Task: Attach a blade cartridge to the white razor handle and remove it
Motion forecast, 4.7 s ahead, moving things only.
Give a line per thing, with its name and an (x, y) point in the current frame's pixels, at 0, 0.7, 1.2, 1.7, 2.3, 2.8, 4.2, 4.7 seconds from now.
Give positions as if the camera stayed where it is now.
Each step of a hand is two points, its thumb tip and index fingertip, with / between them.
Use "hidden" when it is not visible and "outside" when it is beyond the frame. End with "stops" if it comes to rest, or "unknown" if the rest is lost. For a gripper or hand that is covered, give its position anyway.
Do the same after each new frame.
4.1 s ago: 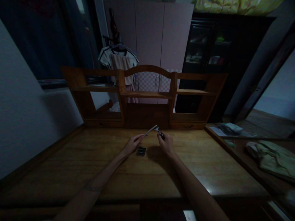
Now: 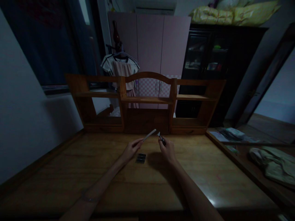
white toothbrush: (145, 138) (146, 140) (145, 140) (145, 139) (146, 139) (132, 145) hidden (120, 171)
dark blade cartridge: (142, 155) (142, 155) (142, 155) (142, 155) (142, 155) (142, 155) (145, 155) (149, 143)

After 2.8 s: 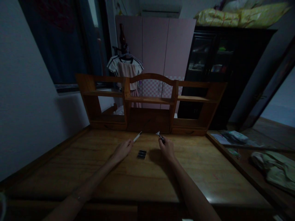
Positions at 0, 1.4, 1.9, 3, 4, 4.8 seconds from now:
white toothbrush: (134, 141) hidden (122, 165) stops
white and black razor handle: (161, 138) (160, 139) (159, 140) (152, 145) stops
dark blade cartridge: (142, 152) (146, 152) (149, 140) (146, 140) stops
left hand: (134, 142)/(134, 146) (143, 158)/(143, 155) (150, 144)/(149, 143) (145, 143)/(148, 137) stops
right hand: (161, 139)/(160, 140) (160, 140)/(160, 142) (159, 141)/(158, 142) (150, 145)/(151, 151) (151, 143)/(153, 149) (152, 142)/(153, 149)

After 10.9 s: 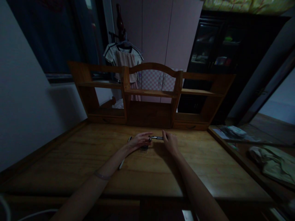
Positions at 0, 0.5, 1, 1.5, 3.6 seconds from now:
white and black razor handle: (158, 138) (157, 137) (159, 138) (162, 134) (211, 147)
dark blade cartridge: (150, 139) (150, 138) (151, 138) (155, 133) (207, 135)
left hand: (150, 138)/(153, 134) (150, 137)/(152, 134) (150, 138)/(151, 134) (148, 131)/(151, 132) unknown
right hand: (164, 132)/(163, 137) (163, 132)/(163, 137) (164, 132)/(164, 137) (170, 129)/(168, 136) (211, 143)/(212, 144)

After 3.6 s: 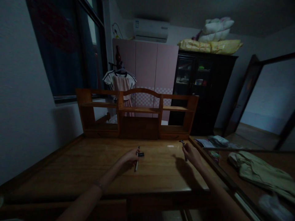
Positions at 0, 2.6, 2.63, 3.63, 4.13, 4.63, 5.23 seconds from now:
white toothbrush: hidden (173, 159) (173, 159) (178, 161) (151, 161) (124, 165) (124, 165)
white and black razor handle: (184, 150) hidden hidden (188, 161) (161, 158) (137, 150) (145, 141)
dark blade cartridge: (181, 141) hidden hidden (182, 154) (157, 152) (135, 147) (142, 137)
clear blade cartridge case: hidden (178, 156) (178, 156) (183, 158) (157, 158) (132, 153) (132, 153)
right hand: (184, 147)/(185, 148) (180, 150)/(178, 148) (183, 150)/(182, 149) (186, 157)/(188, 159) (156, 164)/(159, 155) (135, 154)/(135, 150) (147, 144)/(145, 142)

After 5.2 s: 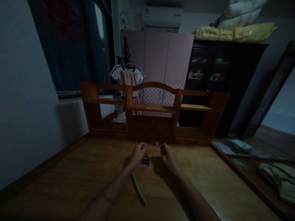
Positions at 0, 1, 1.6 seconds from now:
dark blade cartridge: (156, 143) (153, 150) (153, 150)
left hand: (148, 145)/(149, 148) (152, 150)/(153, 146) (153, 151)/(154, 149)
right hand: (163, 153)/(161, 150) (158, 152)/(158, 155) (159, 153)/(158, 155)

